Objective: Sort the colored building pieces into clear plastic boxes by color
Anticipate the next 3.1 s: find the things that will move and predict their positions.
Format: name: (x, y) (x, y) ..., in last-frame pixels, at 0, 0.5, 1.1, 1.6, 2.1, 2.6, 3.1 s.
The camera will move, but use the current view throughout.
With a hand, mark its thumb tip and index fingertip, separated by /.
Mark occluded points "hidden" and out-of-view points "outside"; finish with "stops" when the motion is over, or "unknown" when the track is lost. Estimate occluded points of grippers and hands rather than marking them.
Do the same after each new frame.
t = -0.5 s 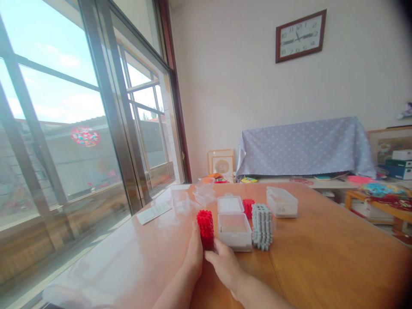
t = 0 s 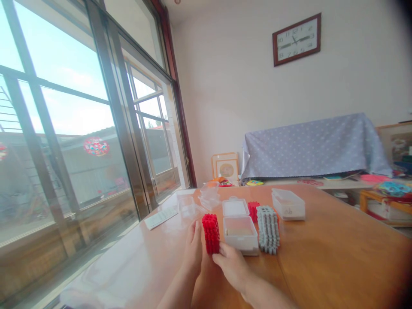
red waffle building piece: hidden hidden (209, 218) (209, 212) (239, 212) (245, 219) (250, 231)
left hand: (200, 223)/(202, 220) (207, 223)/(206, 210) (206, 226)/(212, 212) (210, 220)/(212, 207) (242, 220)/(242, 210) (245, 227)/(245, 220) (246, 224)/(245, 217)
right hand: (213, 256)/(209, 251) (218, 266)/(219, 272) (228, 279)/(233, 288) (227, 273)/(235, 284) (240, 263)/(248, 270) (262, 209)/(265, 221) (299, 201)/(292, 203)

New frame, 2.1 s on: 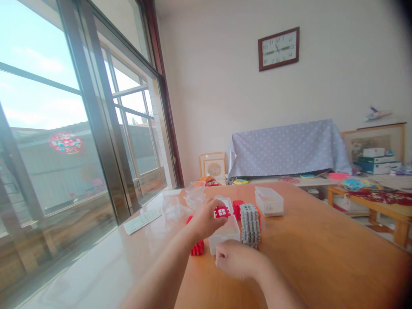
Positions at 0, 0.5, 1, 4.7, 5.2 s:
red waffle building piece: (221, 212) (228, 219) (233, 230) (222, 234) (222, 234)
left hand: (225, 220)/(225, 210) (228, 226)/(229, 219) (229, 223)/(229, 216) (255, 240)/(258, 248) (189, 231)/(195, 232)
right hand: (222, 264)/(229, 270) (244, 208)/(246, 219) (277, 199)/(271, 201) unknown

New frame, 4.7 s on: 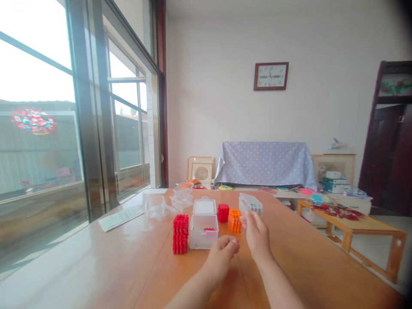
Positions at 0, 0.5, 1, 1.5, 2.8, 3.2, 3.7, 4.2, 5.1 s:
red waffle building piece: hidden hidden hidden hidden (180, 218) (197, 212) (206, 232) (205, 233) (209, 237)
left hand: (238, 239)/(240, 246) (179, 227)/(184, 229) (171, 224)/(176, 223) (173, 223)/(174, 220) (174, 216)/(183, 221) stops

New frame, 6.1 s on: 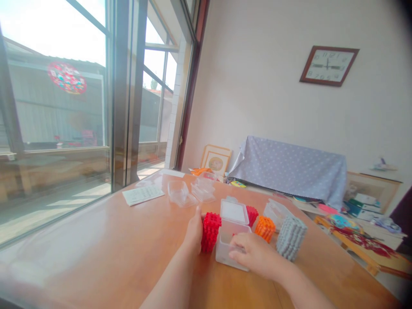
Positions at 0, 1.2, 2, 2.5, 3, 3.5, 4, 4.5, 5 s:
red waffle building piece: hidden (242, 230) (239, 238) (241, 239) (242, 243) (242, 243) (242, 243) hidden hidden
red waffle building piece: hidden hidden hidden hidden hidden (213, 217) (232, 228) (228, 236) (229, 239)
right hand: (234, 255)/(234, 256) (246, 239)/(242, 233) (242, 244)/(244, 242) (250, 241)/(239, 239) (235, 225)/(229, 223) (216, 227)/(212, 219) (237, 235)/(232, 227) (233, 236)/(232, 233) unknown

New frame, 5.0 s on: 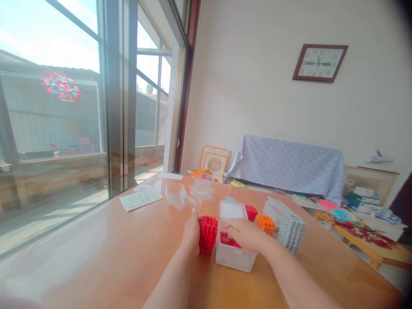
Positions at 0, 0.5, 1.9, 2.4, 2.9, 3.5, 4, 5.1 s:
red waffle building piece: hidden (209, 220) (224, 236) (225, 235) (225, 235) (223, 233) (224, 233) (225, 236)

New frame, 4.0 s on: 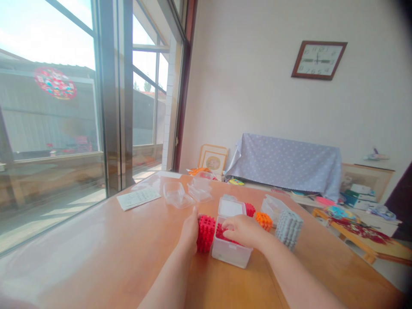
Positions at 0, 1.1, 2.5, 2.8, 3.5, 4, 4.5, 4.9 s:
red waffle building piece: hidden hidden (207, 219) (207, 219) (207, 219) (209, 221) (222, 217) (227, 230)
left hand: (198, 207)/(207, 218) (199, 208)/(207, 219) (198, 207)/(206, 217) (195, 206)/(203, 213) (194, 209)/(200, 215) stops
right hand: (228, 234)/(226, 233) (242, 232)/(239, 230) (250, 222)/(245, 217) (249, 225)/(244, 224) (226, 232)/(224, 215) (211, 237)/(213, 228) (224, 231)/(224, 216) (235, 243)/(231, 229)

